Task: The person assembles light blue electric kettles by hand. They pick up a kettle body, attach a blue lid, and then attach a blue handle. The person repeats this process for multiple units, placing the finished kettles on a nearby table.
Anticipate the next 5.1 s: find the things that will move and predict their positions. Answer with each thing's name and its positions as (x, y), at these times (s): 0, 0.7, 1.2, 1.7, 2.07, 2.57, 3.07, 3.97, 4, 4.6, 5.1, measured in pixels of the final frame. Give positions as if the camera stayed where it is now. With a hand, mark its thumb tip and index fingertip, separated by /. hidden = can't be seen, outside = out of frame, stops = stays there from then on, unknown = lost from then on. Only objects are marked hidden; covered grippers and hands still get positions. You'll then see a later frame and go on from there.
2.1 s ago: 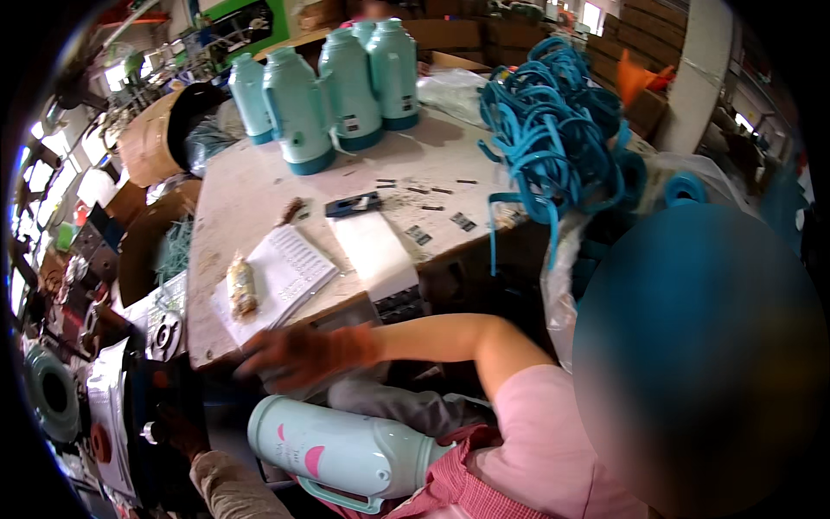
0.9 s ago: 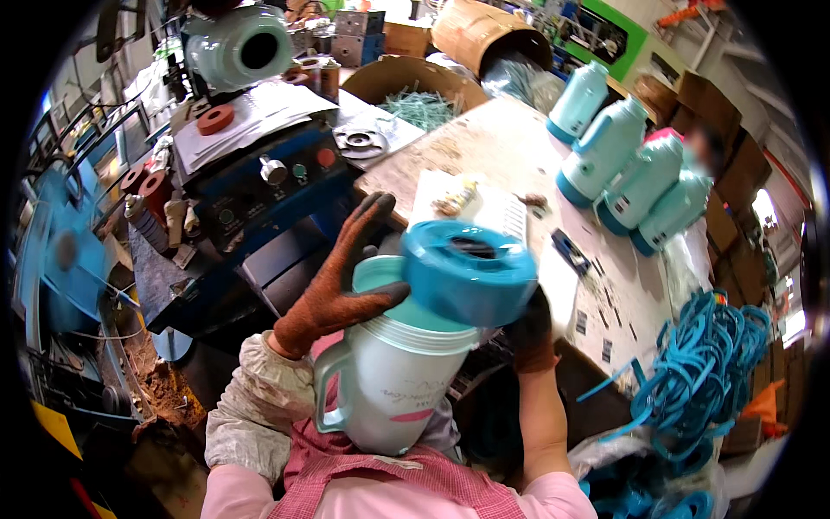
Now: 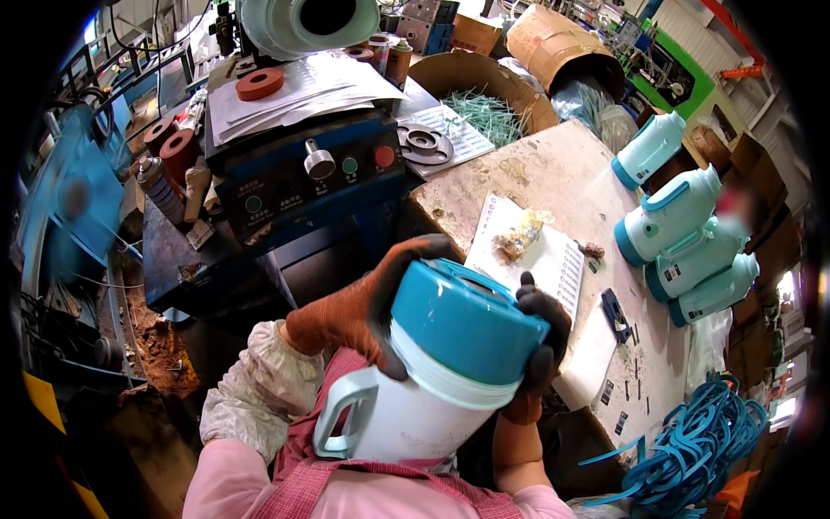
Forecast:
light blue kettle body with watermelon print: (425, 409) (415, 433) (388, 428) (384, 439) (371, 441) (392, 436) (392, 401) (384, 406) (384, 406) (394, 425) (393, 444)
round blue screw-on lid: (467, 318) (473, 348) (403, 324) (372, 284) (348, 291) (378, 309) (419, 282) (390, 295) (390, 296) (411, 324) (374, 325)
left hand: (391, 396)/(446, 238) (401, 434)/(439, 333) (367, 365)/(395, 289) (379, 321)/(374, 264) (351, 318)/(341, 267) (288, 297)/(323, 252) (314, 359)/(337, 233) (331, 368)/(345, 242) (332, 367)/(346, 241) (369, 404)/(400, 298) (356, 376)/(347, 300)
right hand: (551, 358)/(536, 298) (545, 375)/(546, 314) (404, 367)/(448, 286) (390, 273)/(399, 253) (365, 271)/(370, 256) (418, 330)/(423, 273) (494, 296)/(480, 262) (458, 287)/(444, 262) (457, 285)/(443, 263) (441, 403)/(475, 278) (414, 322)/(412, 286)

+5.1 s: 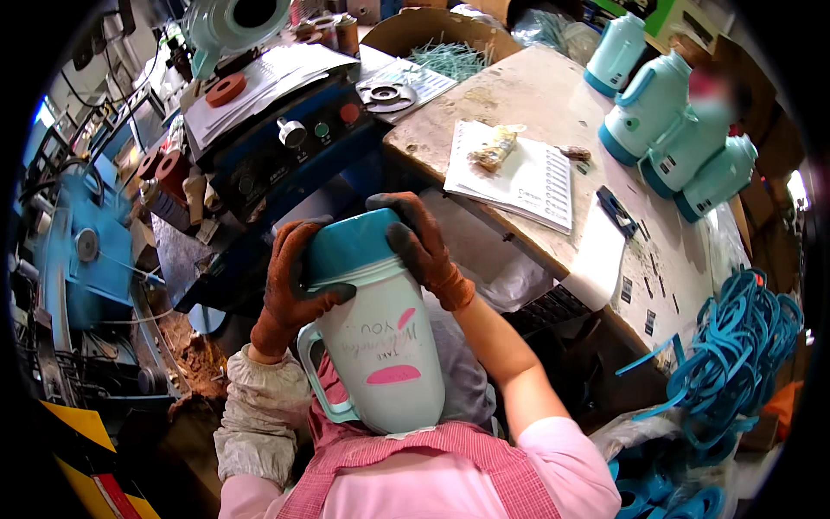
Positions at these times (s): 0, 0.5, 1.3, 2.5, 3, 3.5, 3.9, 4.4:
light blue kettle body with watermelon print: (383, 340) (378, 359) (386, 354) (421, 317) (399, 381) (402, 392) (402, 392) (399, 403)
round blue screw-on lid: (354, 243) (346, 247) (349, 249) (427, 197) hidden hidden hidden hidden
blue U-shaped handle: hidden hidden hidden hidden (707, 367) (506, 267) (445, 277) (429, 287)
left hand: (349, 294)/(324, 225) (281, 254)/(293, 234) (351, 293)/(324, 226) (351, 324)/(352, 309) (417, 315)/(431, 299) (341, 294)/(376, 292) (368, 334)/(378, 320) (367, 367)/(376, 331)
right hand: (390, 231)/(382, 202) (406, 183)/(378, 172) (382, 215)/(364, 213) (662, 395)/(677, 398) (709, 351)/(710, 353) (544, 354)/(513, 331) (466, 366)/(475, 327) (470, 363)/(468, 327)

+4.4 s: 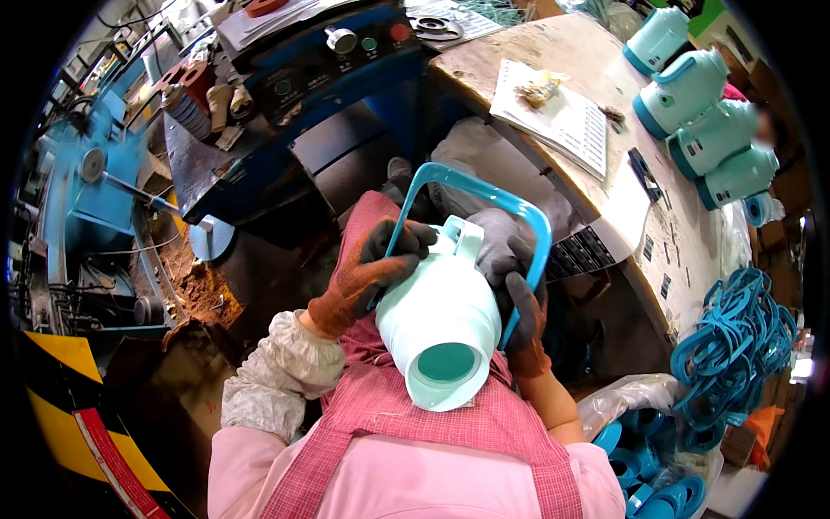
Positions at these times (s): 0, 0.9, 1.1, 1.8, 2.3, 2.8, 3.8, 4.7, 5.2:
light blue kettle body with watermelon print: (438, 311) (716, 195) (726, 189) (715, 143) stops
round blue screw-on lid: hidden (615, 255) (677, 213) (685, 161) stops
blue U-shaped handle: (485, 189) (626, 176) (717, 167) hidden hidden hidden hidden hidden hidden
plain light blue kettle body: hidden hidden hidden (283, 438) (287, 448) (227, 341) (423, 253) (398, 256) (383, 259)
backing strip of black labels: (613, 234) (613, 234) (613, 234) (623, 229) (612, 231) (599, 236) (595, 226) stops
small black label sticker: hidden hidden hidden hidden hidden hidden hidden (496, 311) (455, 331)
left hand: (411, 265)/(423, 229) (455, 154)/(484, 141) (335, 211)/(338, 201) (286, 426)/(269, 421) (281, 446)/(259, 443) (217, 357)/(208, 346) (419, 130)/(423, 139) (370, 116)/(367, 121) (347, 133)/(350, 137)
right hand: (516, 276)/(514, 241) (732, 235)/(745, 231) (739, 220)/(758, 236) (635, 183)/(644, 166) (633, 157)/(639, 142) (615, 221)/(627, 203) (600, 217)/(607, 204) (503, 308)/(503, 291) (454, 332)/(452, 288)

